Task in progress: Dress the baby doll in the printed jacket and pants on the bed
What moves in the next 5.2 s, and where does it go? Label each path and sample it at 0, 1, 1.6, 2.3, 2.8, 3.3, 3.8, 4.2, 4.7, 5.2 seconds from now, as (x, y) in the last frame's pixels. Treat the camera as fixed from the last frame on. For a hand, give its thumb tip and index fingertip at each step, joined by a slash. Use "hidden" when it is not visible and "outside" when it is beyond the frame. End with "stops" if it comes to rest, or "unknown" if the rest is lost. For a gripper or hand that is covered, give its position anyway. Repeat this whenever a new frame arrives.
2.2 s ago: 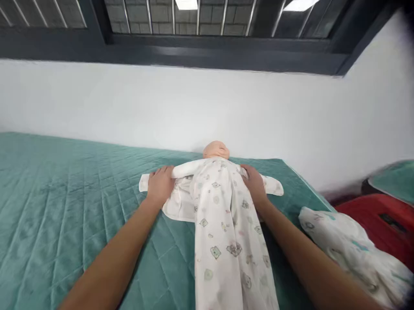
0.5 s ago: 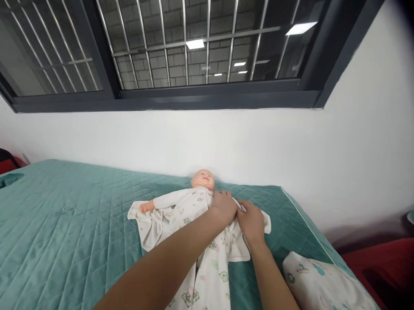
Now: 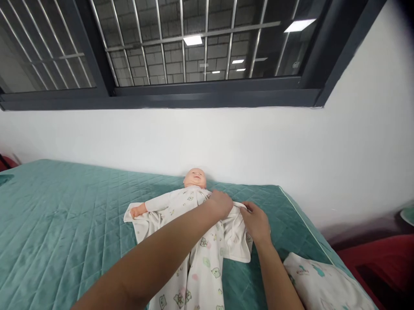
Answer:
white pants with green bear print: (197, 271) (197, 271) (197, 271) (197, 271) (197, 271) (197, 271) (197, 271) (184, 261) (184, 264) (186, 272)
left hand: (225, 210)/(226, 205) (221, 202)/(223, 197) (218, 200)/(221, 196) (217, 205)/(217, 192) (173, 229)/(165, 218) (186, 193)/(183, 186) (192, 195)/(192, 191) (189, 195)/(194, 189) (189, 193)/(195, 193) (196, 201)/(203, 203)
right hand: (243, 208)/(239, 206) (248, 209)/(243, 205) (247, 206)/(245, 201) (246, 201)/(248, 199) (251, 201)/(255, 198) (248, 196)/(252, 191) (187, 221)/(188, 195) (183, 222)/(189, 197) (184, 219)/(191, 194) (193, 213)/(200, 195)

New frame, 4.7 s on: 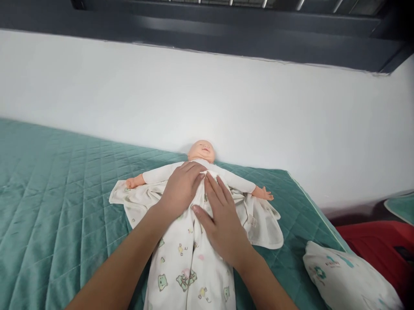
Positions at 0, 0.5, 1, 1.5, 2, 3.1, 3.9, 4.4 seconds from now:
white pants with green bear print: (191, 254) (195, 262) (192, 268) (193, 259) (190, 270) (199, 264) (190, 298) outside
left hand: (202, 173)/(208, 173) (215, 184)/(222, 187) (200, 187)/(195, 193) (157, 244)/(162, 227) (158, 245)/(164, 228) outside/(170, 306) outside unknown
right hand: (196, 205)/(205, 175) (207, 198)/(216, 177) (213, 205)/(217, 208) (220, 214)/(222, 213) (218, 266)/(226, 262) (231, 279)/(236, 290) outside unknown

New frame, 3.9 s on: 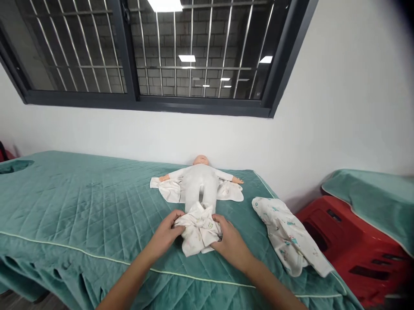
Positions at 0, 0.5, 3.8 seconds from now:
baby doll with white cloth body: (201, 179) (201, 179) (131, 172)
white pants with green bear print: (198, 228) (196, 242) (166, 216)
left hand: (185, 227)/(187, 221) (185, 224)/(185, 220) (114, 168)/(114, 176)
right hand: (211, 239)/(209, 219) (230, 274)/(212, 243) (148, 159)/(155, 157)

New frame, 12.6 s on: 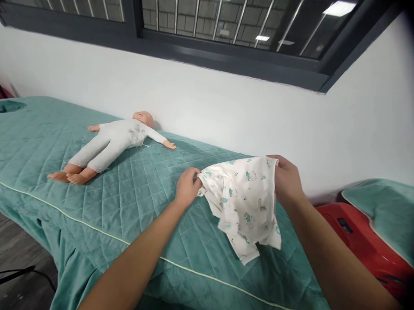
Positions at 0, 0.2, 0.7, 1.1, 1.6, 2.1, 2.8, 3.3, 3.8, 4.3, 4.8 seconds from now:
white jacket with teal print: (245, 200) (228, 197) (226, 201) (228, 202) (237, 202) (216, 199) (213, 198) (215, 198) (217, 199) (175, 192) (196, 191)
white pants with teal print: hidden hidden hidden hidden (198, 186) (345, 238) (266, 230) (271, 203) (278, 208) (287, 220) (287, 220)
left hand: (199, 177)/(201, 175) (192, 174)/(191, 172) (191, 171)/(190, 172) (195, 172)/(194, 167) (196, 178)/(199, 171) (185, 166)/(188, 164) (188, 168)/(193, 163) (189, 168)/(194, 162) (194, 178)/(194, 174) (212, 142)/(206, 143) (163, 164)/(172, 158)
right hand: (263, 163)/(259, 161) (268, 168)/(267, 166) (192, 221)/(189, 200) (194, 200)/(195, 177) (205, 194)/(209, 196) (388, 194)/(380, 199) (277, 250)/(274, 227) (271, 209)/(278, 201) (286, 223)/(301, 208) (209, 142)/(200, 129) (259, 191)/(249, 192)

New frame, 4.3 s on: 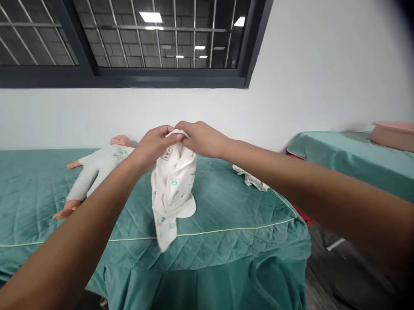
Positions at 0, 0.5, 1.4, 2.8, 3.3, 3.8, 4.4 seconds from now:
white jacket with teal print: (173, 181) (188, 179) (191, 178) (190, 181) (189, 176) stops
left hand: (186, 139)/(183, 140) (159, 166)/(163, 160) (138, 163)/(139, 164) (181, 169)/(176, 157) (179, 163)/(174, 155) (179, 162)/(175, 153) (179, 164)/(175, 158)
right hand: (184, 140)/(176, 134) (224, 160)/(220, 163) (236, 150)/(234, 150) (198, 169)/(198, 156) (193, 164)/(196, 155) (194, 163)/(198, 152) (194, 165)/(198, 155)

